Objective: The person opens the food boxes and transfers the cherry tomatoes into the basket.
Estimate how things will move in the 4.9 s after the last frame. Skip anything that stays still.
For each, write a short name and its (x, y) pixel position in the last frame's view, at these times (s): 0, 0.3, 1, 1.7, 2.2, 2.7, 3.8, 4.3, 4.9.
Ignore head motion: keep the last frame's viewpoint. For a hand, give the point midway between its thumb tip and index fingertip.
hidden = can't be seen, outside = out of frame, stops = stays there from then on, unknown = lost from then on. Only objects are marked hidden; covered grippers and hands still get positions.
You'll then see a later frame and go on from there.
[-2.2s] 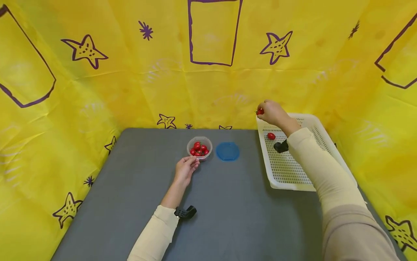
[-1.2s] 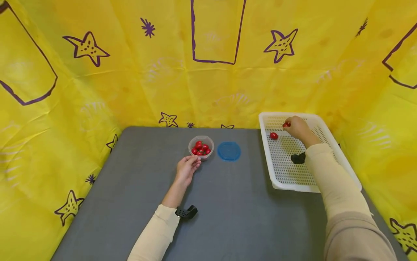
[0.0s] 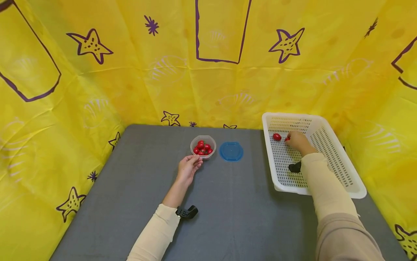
right hand: (287, 141) (288, 137) (284, 125) (262, 119) (241, 121) (225, 127) (202, 142) (197, 145) (197, 146)

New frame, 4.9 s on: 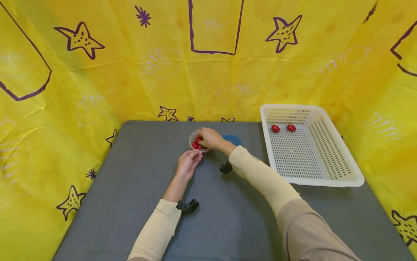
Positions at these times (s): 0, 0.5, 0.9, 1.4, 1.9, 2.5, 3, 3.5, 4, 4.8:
red cherry tomato: hidden hidden (202, 135) (212, 122) (223, 114) (241, 108) (258, 108) (270, 113) (271, 123) (270, 130)
right hand: (195, 142) (196, 141) (199, 137) (207, 125) (219, 115) (238, 109) (256, 107) (269, 113) (270, 124) (268, 132)

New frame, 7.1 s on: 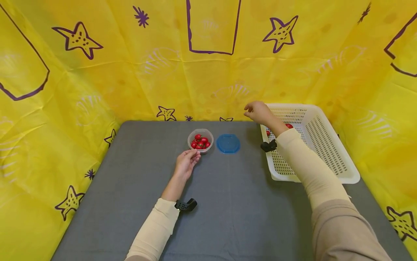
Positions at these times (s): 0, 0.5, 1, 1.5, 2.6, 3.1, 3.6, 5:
right hand: (242, 112) (222, 118) (203, 135) (195, 145) (193, 148) (193, 148) (195, 145) (194, 142)

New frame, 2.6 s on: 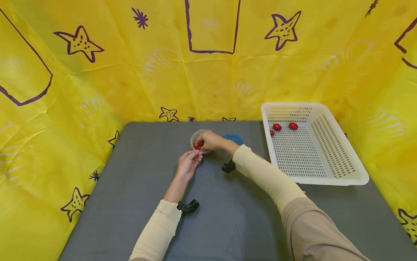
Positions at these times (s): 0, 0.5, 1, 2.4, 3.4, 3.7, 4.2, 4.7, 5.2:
red cherry tomato: hidden hidden hidden hidden (201, 139) (205, 135) (211, 128) (221, 119) (235, 108)
right hand: (195, 149) (195, 149) (197, 146) (196, 143) (198, 141) (201, 137) (207, 130) (218, 120) (233, 109)

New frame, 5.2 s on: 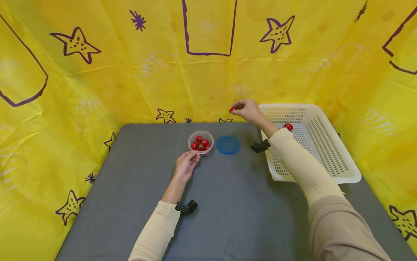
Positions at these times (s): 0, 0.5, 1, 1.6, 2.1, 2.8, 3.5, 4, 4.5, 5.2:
red cherry tomato: (232, 109) (251, 105) (265, 107) (278, 116) (280, 122) (279, 129) stops
right hand: (230, 110) (250, 104) (265, 106) (278, 115) (280, 123) (280, 130) (284, 126) (280, 119) (265, 113) (239, 111)

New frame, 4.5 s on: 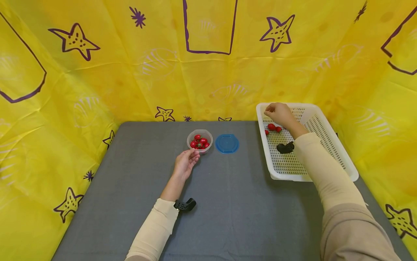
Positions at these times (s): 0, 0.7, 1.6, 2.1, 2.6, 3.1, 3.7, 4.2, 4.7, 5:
red cherry tomato: (197, 137) (197, 137) (197, 137) (197, 137) (197, 137) (196, 138) (196, 137) (197, 136) (200, 133) (203, 128)
right hand: (265, 112) (238, 110) (208, 120) (197, 133) (194, 140) (195, 139) (194, 140) (193, 138) (195, 135) (199, 130)

